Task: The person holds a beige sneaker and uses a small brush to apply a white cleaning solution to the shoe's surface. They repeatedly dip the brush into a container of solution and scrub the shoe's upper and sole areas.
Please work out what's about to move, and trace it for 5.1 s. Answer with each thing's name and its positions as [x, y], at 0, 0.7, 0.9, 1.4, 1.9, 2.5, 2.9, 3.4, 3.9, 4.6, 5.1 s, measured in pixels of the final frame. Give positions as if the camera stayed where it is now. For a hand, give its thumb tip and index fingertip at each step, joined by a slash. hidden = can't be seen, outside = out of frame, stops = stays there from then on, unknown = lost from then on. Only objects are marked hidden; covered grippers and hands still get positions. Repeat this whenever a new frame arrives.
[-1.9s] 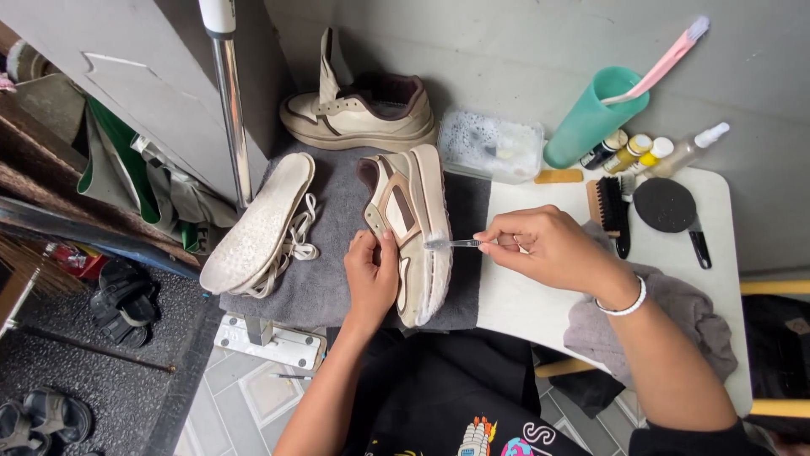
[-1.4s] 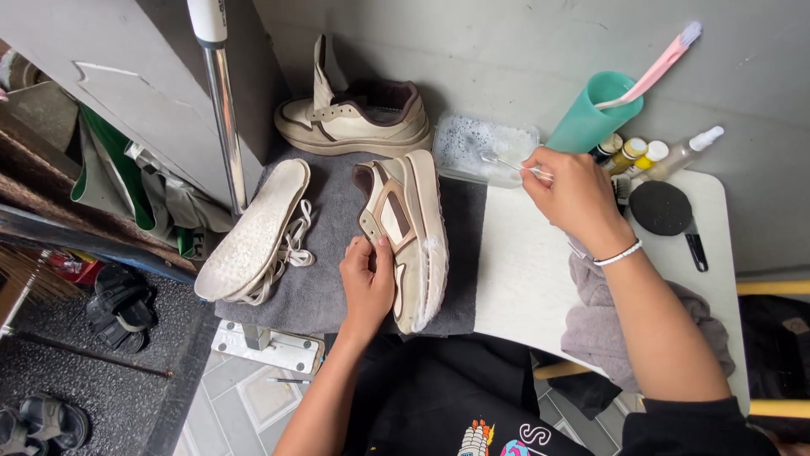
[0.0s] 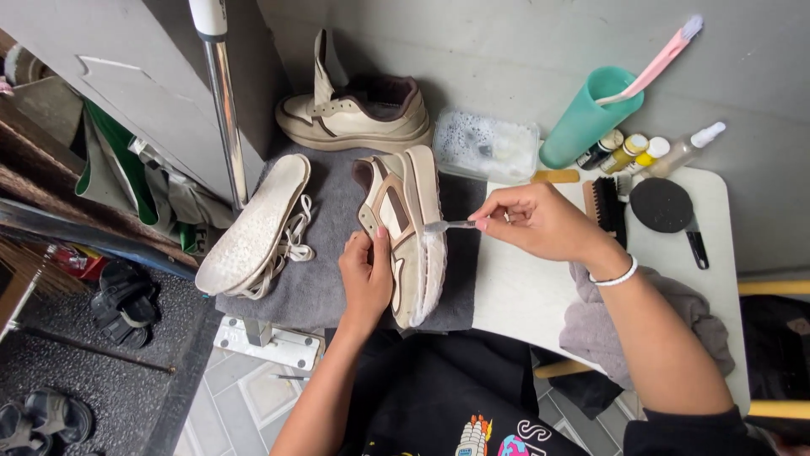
small clear-handled toothbrush: [461, 224] [457, 251] [454, 250] [455, 239] [456, 237] [450, 226] [447, 231] [450, 201] [453, 212] [461, 197] [453, 217]
right hand: [479, 223]/[472, 223] [482, 251]/[481, 256] [482, 250]/[481, 255] [475, 244]/[476, 249] [477, 241]/[476, 245] [468, 228]/[471, 231] [466, 233]/[469, 236] [464, 206]/[466, 211] [471, 216]/[472, 216] [475, 201]/[476, 204] [471, 222]/[472, 224]

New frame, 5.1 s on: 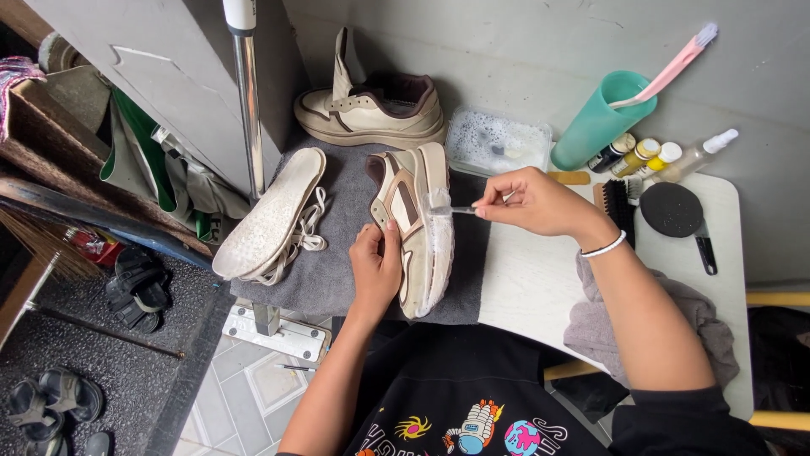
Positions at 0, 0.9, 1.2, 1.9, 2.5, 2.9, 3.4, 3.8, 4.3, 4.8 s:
small clear-handled toothbrush: [463, 210] [454, 196] [454, 183] [463, 196] [462, 195] [453, 196] [454, 181] [458, 185] [464, 178] [453, 194]
right hand: [480, 215]/[481, 218] [465, 200]/[467, 200] [468, 188]/[471, 189] [477, 202]/[478, 203] [475, 200]/[475, 199] [461, 200]/[464, 200] [462, 185]/[467, 188] [466, 188]/[473, 191] [476, 185]/[481, 184] [464, 198]/[467, 201]

